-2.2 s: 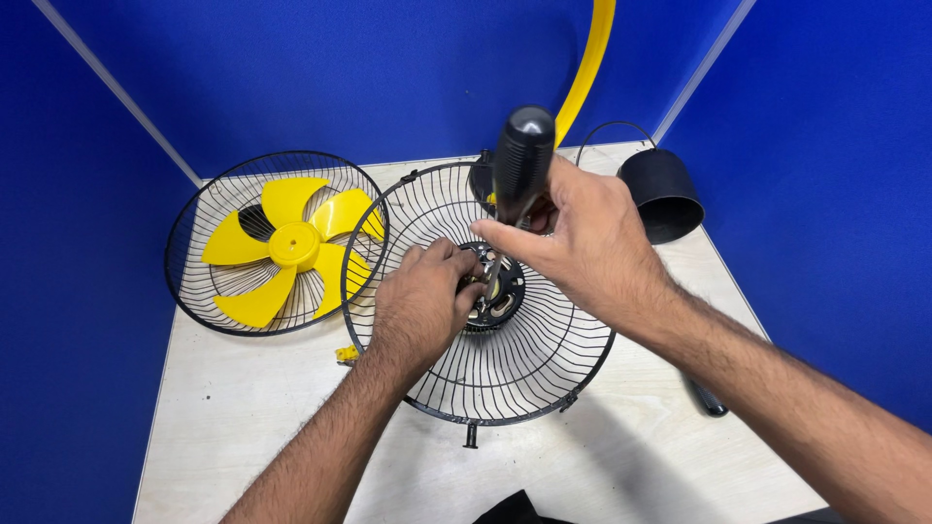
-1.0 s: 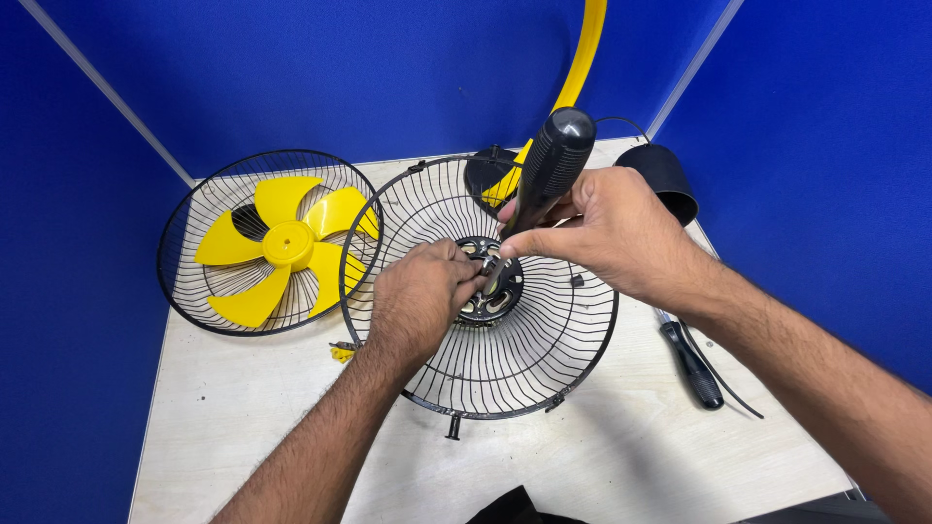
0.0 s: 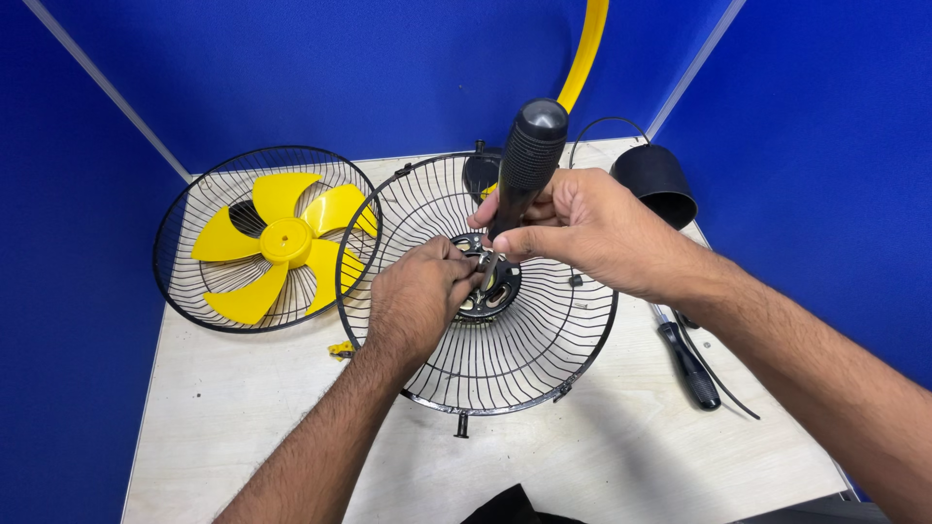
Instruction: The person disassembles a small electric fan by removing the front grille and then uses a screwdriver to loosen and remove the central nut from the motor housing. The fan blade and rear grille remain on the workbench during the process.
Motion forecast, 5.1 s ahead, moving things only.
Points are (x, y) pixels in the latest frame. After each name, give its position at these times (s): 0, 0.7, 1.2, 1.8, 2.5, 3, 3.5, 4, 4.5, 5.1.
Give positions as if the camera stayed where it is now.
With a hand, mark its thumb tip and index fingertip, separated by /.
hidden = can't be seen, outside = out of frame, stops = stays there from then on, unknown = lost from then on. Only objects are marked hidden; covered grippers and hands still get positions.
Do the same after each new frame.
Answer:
large screwdriver with ribbed black handle: (517, 194) (516, 195) (531, 195) (549, 181) (568, 149) (540, 134) (509, 132) (517, 136) (520, 135) (512, 143)
black wire rear grille with motor: (478, 281) (478, 283) (478, 284) (470, 283) (469, 272) (462, 268) (464, 269) (464, 271) stops
left hand: (480, 287)/(468, 278) (480, 287)/(467, 279) (487, 293)/(475, 270) (475, 281)/(463, 255) (482, 270)/(476, 237) (469, 261)/(456, 225) (473, 261)/(462, 230) (472, 258)/(461, 228) (489, 267)/(462, 240) (497, 277)/(464, 244)
right hand: (506, 247)/(489, 224) (493, 257)/(527, 233) (515, 246)/(497, 228) (528, 226)/(511, 196) (549, 191)/(532, 158) (521, 168)/(511, 147) (502, 179)/(498, 153) (500, 187)/(525, 159) (511, 181)/(489, 157) (501, 188)/(492, 163)

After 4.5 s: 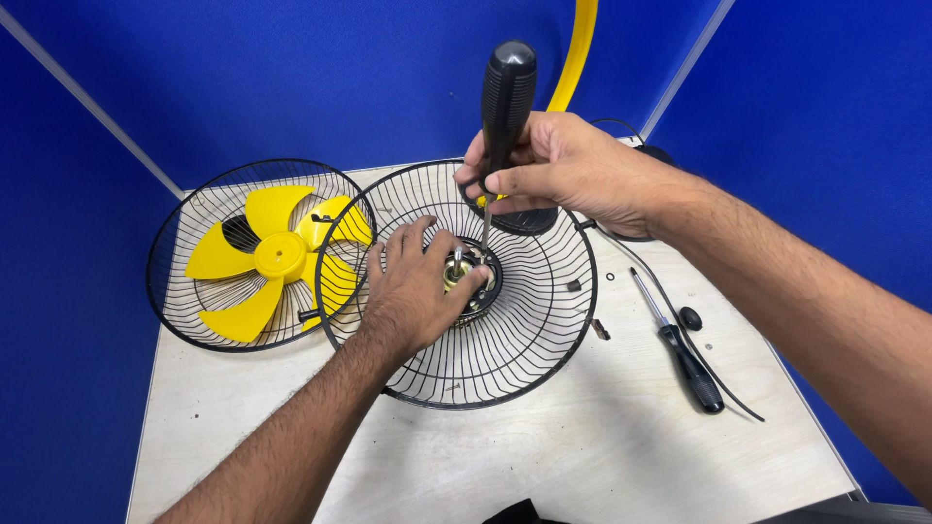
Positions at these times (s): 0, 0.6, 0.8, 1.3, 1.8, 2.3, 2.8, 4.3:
left hand: (480, 272)/(454, 248) (489, 282)/(456, 252) (490, 281)/(457, 251) (488, 282)/(456, 251) (487, 282)/(453, 250) (486, 283)/(455, 252) (487, 282)/(453, 246) (501, 297)/(469, 249)
right hand: (493, 184)/(471, 163) (484, 191)/(474, 169) (485, 194)/(494, 166) (491, 187)/(466, 168) (502, 197)/(513, 168) (496, 199)/(468, 172) (478, 196)/(497, 170) (477, 188)/(482, 174)

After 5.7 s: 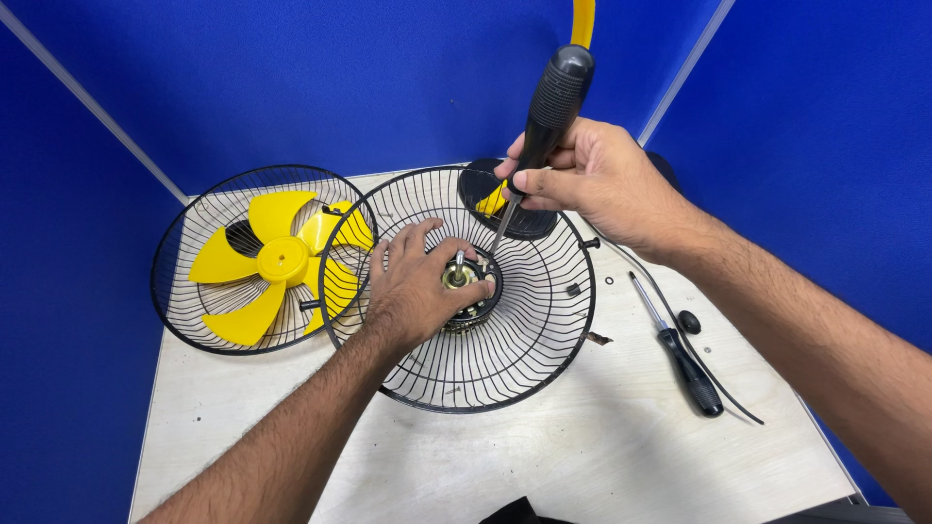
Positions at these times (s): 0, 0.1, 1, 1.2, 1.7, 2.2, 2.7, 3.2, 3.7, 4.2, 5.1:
large screwdriver with ribbed black handle: (536, 146) (535, 147) (489, 159) (498, 153) (501, 148) (502, 165) (499, 153) (494, 152) (496, 144) (483, 146) (500, 153)
right hand: (522, 174)/(514, 160) (520, 174)/(512, 161) (487, 202)/(486, 174) (498, 200)/(502, 174) (487, 189)/(514, 163) (487, 213)/(461, 189) (490, 212)/(484, 195) (473, 198)/(494, 166) (489, 179)/(469, 169) (479, 194)/(486, 176) (493, 205)/(474, 184)

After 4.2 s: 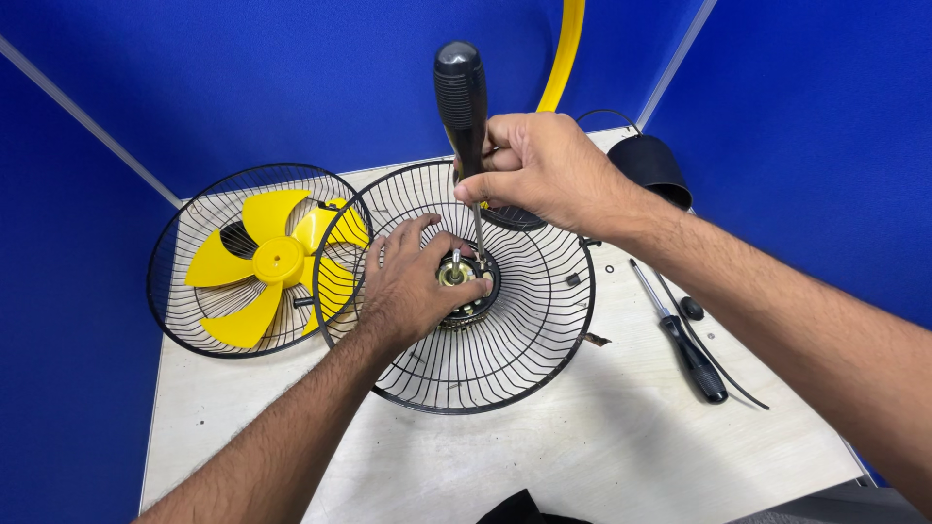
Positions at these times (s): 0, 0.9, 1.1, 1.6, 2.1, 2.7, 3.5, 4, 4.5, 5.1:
large screwdriver with ribbed black handle: (467, 144) (485, 151) (486, 150) (484, 149) (545, 151) (538, 181) (531, 163) stops
left hand: (490, 288)/(460, 256) (487, 285)/(458, 256) (487, 285)/(458, 255) (490, 283)/(458, 252) (462, 271)/(444, 243) (429, 304)/(422, 266) (464, 299)/(439, 249) (456, 292)/(451, 258) (466, 298)/(461, 271) (465, 291)/(464, 283)
right hand: (465, 194)/(473, 175) (480, 205)/(460, 184) (473, 203)/(472, 178) (471, 196)/(486, 170) (514, 188)/(520, 166) (511, 223)/(510, 202) (506, 199)/(510, 185) (503, 190)/(508, 174) (509, 194)/(513, 176) (502, 186)/(503, 176)

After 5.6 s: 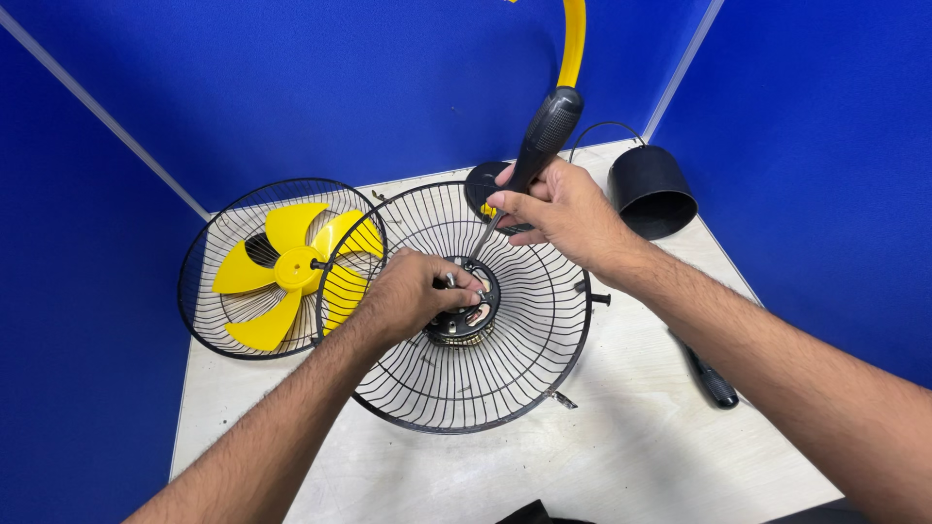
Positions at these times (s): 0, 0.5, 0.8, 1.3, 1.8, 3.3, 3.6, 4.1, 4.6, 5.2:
large screwdriver with ribbed black handle: (527, 167) (528, 170) (523, 169) (535, 223) (511, 270) (506, 210) (521, 182) (551, 231) (538, 189) (488, 164)
left hand: (473, 298)/(474, 298) (480, 295)/(475, 294) (487, 297)/(478, 296) (490, 289)/(477, 289) (474, 298)/(462, 293) (475, 290)/(467, 294) (486, 303)/(472, 284) (479, 303)/(465, 284) (481, 296)/(472, 289) (482, 293)/(472, 293)
right hand: (501, 195)/(505, 184) (501, 197)/(505, 187) (497, 197)/(497, 188) (520, 244)/(525, 252) (485, 292)/(515, 275) (496, 206)/(488, 218) (513, 186)/(510, 195) (540, 243)/(550, 223) (524, 194)/(540, 179) (476, 178)/(481, 162)

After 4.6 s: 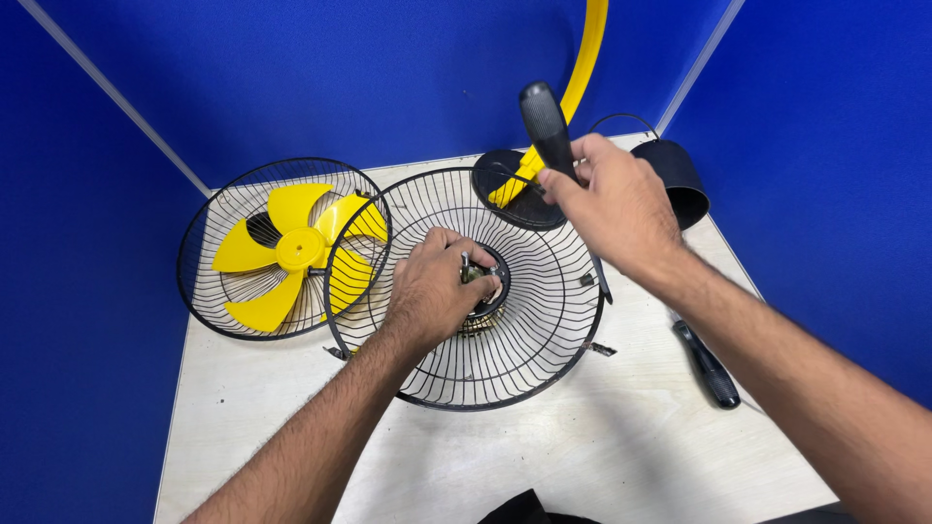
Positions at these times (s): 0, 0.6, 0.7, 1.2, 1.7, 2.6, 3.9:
large screwdriver with ribbed black handle: (562, 172) (517, 143) (517, 146) (507, 147) (485, 159) stops
right hand: (549, 175)/(564, 161) (504, 156)/(508, 140) (504, 158)/(508, 142) (496, 163)/(498, 147) (484, 193)/(476, 168) (465, 196)/(479, 164) (478, 194)/(462, 172)

